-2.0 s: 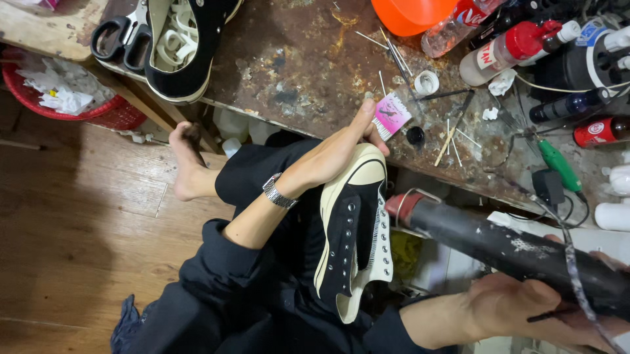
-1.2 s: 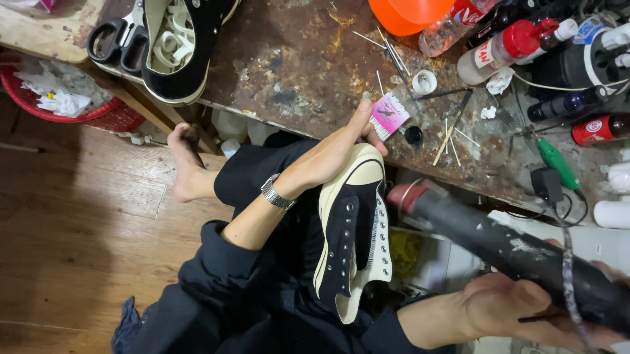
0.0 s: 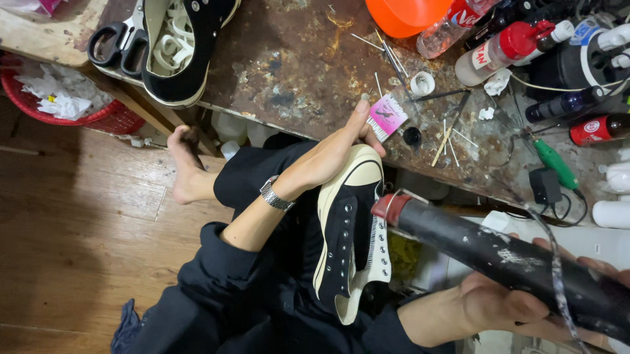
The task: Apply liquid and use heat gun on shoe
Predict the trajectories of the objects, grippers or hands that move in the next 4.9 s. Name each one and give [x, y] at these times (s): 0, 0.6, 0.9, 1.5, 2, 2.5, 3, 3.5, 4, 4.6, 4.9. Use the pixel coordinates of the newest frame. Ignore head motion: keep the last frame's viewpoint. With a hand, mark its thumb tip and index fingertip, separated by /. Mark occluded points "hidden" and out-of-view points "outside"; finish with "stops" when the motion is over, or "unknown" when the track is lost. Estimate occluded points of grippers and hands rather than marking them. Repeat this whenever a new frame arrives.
black heat gun with red nozzle: [506, 260] [511, 255] [515, 248] [513, 244] [512, 246] [509, 248] [511, 252] stops
thin black paintbrush: [537, 321] [542, 319] [551, 313] [554, 305] [554, 308] [550, 309] [549, 312] [547, 316] [549, 315] stops
left hand: [365, 104]/[381, 159] [364, 106]/[380, 160] [375, 117]/[383, 164] [373, 112]/[381, 162] stops
right hand: [535, 297]/[620, 323] [537, 289]/[617, 334] [543, 281]/outside [546, 274]/outside [545, 274]/outside [534, 272]/[628, 294] [530, 277]/[628, 304] [534, 285]/[620, 328] [552, 302]/[612, 297] [549, 285]/[628, 320] [537, 281]/outside

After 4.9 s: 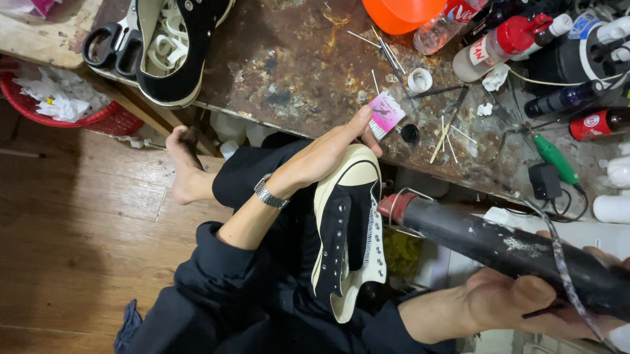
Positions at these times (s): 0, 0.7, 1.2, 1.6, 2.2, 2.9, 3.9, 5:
black canvas sneaker: [348, 234] [348, 235] [349, 234] [350, 235] [353, 233] [346, 229] [291, 112] [294, 112]
black heat gun with red nozzle: [508, 251] [507, 255] [512, 251] [502, 253] [593, 213] [505, 168] stops
thin black paintbrush: [551, 310] [551, 317] [547, 312] [534, 313] outside hidden [474, 213] outside
left hand: [368, 109]/[378, 160] [369, 111]/[378, 160] [370, 111]/[379, 161] [372, 116]/[381, 159] [368, 116]/[386, 147] [342, 140]/[342, 127] [196, 135]/[192, 137] [245, 185]/[265, 152]
right hand: [536, 278]/outside [539, 286]/[625, 334] [533, 280]/[623, 325] [520, 284]/[626, 319] outside [525, 142]/[557, 151] [462, 181]/[478, 174] outside

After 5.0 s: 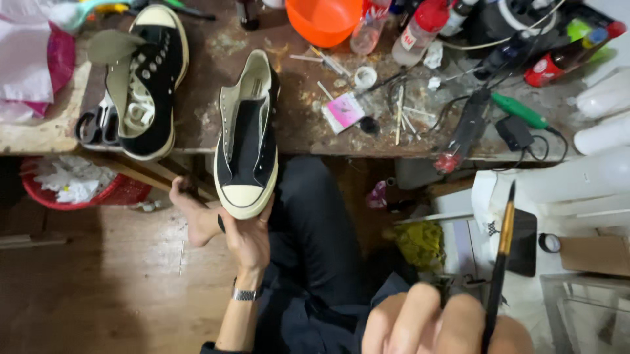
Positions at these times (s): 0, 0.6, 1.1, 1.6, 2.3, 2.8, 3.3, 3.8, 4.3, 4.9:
black canvas sneaker: [247, 138] [283, 124] [280, 127] [279, 133] [280, 130] [273, 115] [280, 109] [282, 112] [279, 115] [277, 116]
thin black paintbrush: [500, 265] [372, 210] [362, 189] [350, 188] [356, 188] [360, 183] [362, 170] [339, 79] [331, 74] [331, 74]
wooden-handled paintbrush: [400, 106] [400, 106] [400, 106] [400, 106] [400, 106] [400, 106] [400, 106] [400, 106] [400, 106] [412, 97]
left hand: [219, 209]/[234, 179] [293, 189]/[293, 171] [236, 147]/[237, 154] [273, 99]/[261, 103] [258, 80]/[267, 92] [265, 65]/[266, 77] [240, 110]/[263, 100] [255, 128]/[268, 108] [256, 136]/[265, 113] [260, 134]/[269, 115]
right hand: [464, 327]/outside [344, 197]/[367, 174] [325, 202]/[344, 183] [300, 210]/[332, 182] [308, 203]/[337, 179] [336, 205]/[344, 182] [373, 156]/[362, 137] [330, 82]/[335, 71] [414, 94]/[391, 95] [443, 80]/[431, 87]

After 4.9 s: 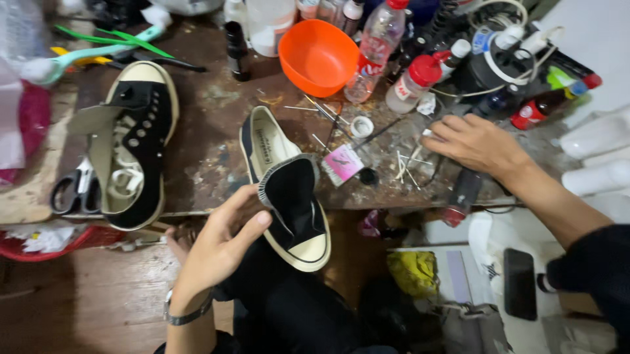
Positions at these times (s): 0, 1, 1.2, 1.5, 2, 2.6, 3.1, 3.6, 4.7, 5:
black canvas sneaker: [285, 191] [292, 190] [292, 189] [292, 187] [286, 188] [288, 176] [288, 174] [283, 181] stops
wooden-handled paintbrush: [415, 150] [454, 115] [450, 107] [488, 124] [469, 218] [428, 177] [421, 185] [378, 244] [340, 234] [348, 227]
left hand: [269, 214]/[276, 187] [280, 197]/[288, 179] [278, 197]/[286, 191] [280, 194]/[287, 179] [266, 173]/[285, 178] [234, 184]/[282, 166] [246, 188]/[276, 168] [282, 197]/[284, 173] [291, 209]/[284, 177] [291, 211]/[284, 178]
right hand: [447, 136]/[435, 142] [450, 123]/[450, 115] [450, 123]/[454, 115] [491, 140]/[494, 136] [462, 213]/[461, 199] [408, 172]/[401, 175] [403, 179]/[400, 179] [372, 232]/[374, 220] [321, 224]/[323, 212] [331, 220]/[333, 210]

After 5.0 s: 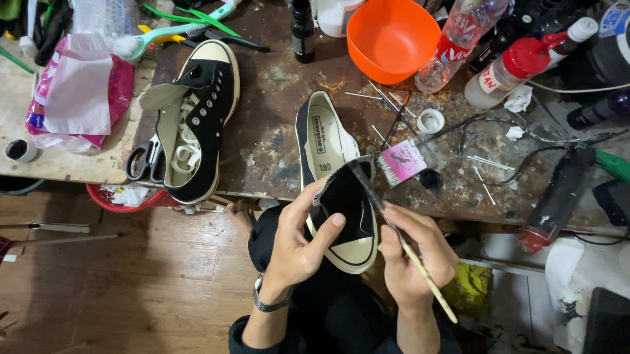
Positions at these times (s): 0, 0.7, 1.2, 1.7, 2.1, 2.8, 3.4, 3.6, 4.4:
wooden-handled paintbrush: [404, 243] [409, 240] [413, 239] [412, 245] [417, 236] [418, 238] [407, 249] [403, 251] [403, 257]
left hand: [340, 214]/[337, 177] [340, 214]/[337, 176] [341, 215]/[338, 172] [342, 216]/[338, 173] [343, 215]/[339, 172] [345, 215]/[339, 173] [346, 213]/[342, 171] [347, 211]/[344, 172] [348, 211]/[350, 188]
right hand: [384, 230]/[387, 218] [387, 229]/[391, 213] [391, 226]/[395, 213] [397, 224]/[398, 212] [400, 220]/[402, 207] [398, 221]/[398, 208] [387, 230]/[384, 219] [378, 232]/[377, 221] [380, 230]/[376, 219]

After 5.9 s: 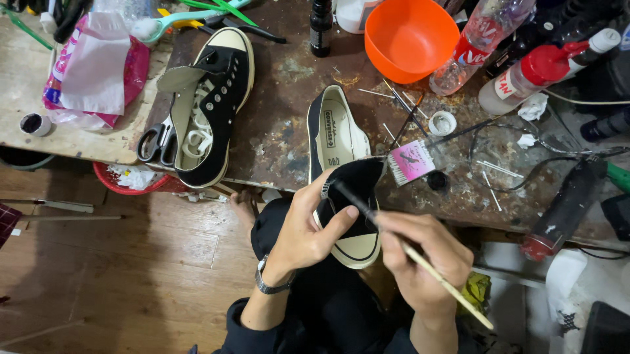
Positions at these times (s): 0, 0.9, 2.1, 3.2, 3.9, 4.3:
black canvas sneaker: [344, 178] [345, 179] [349, 174] [328, 183] [326, 184] [321, 186]
wooden-handled paintbrush: [413, 255] [422, 247] [516, 199] [447, 218] [414, 204] [424, 194]
left hand: [356, 206]/[362, 182] [356, 202]/[360, 185] [335, 207]/[333, 164] [325, 183]/[326, 163] [323, 186]/[328, 165] [323, 186]/[323, 160]
right hand: [385, 231]/[385, 218] [394, 218]/[391, 210] [498, 185]/[486, 189] [419, 204]/[423, 195] [381, 192]/[379, 178] [389, 183]/[389, 173]

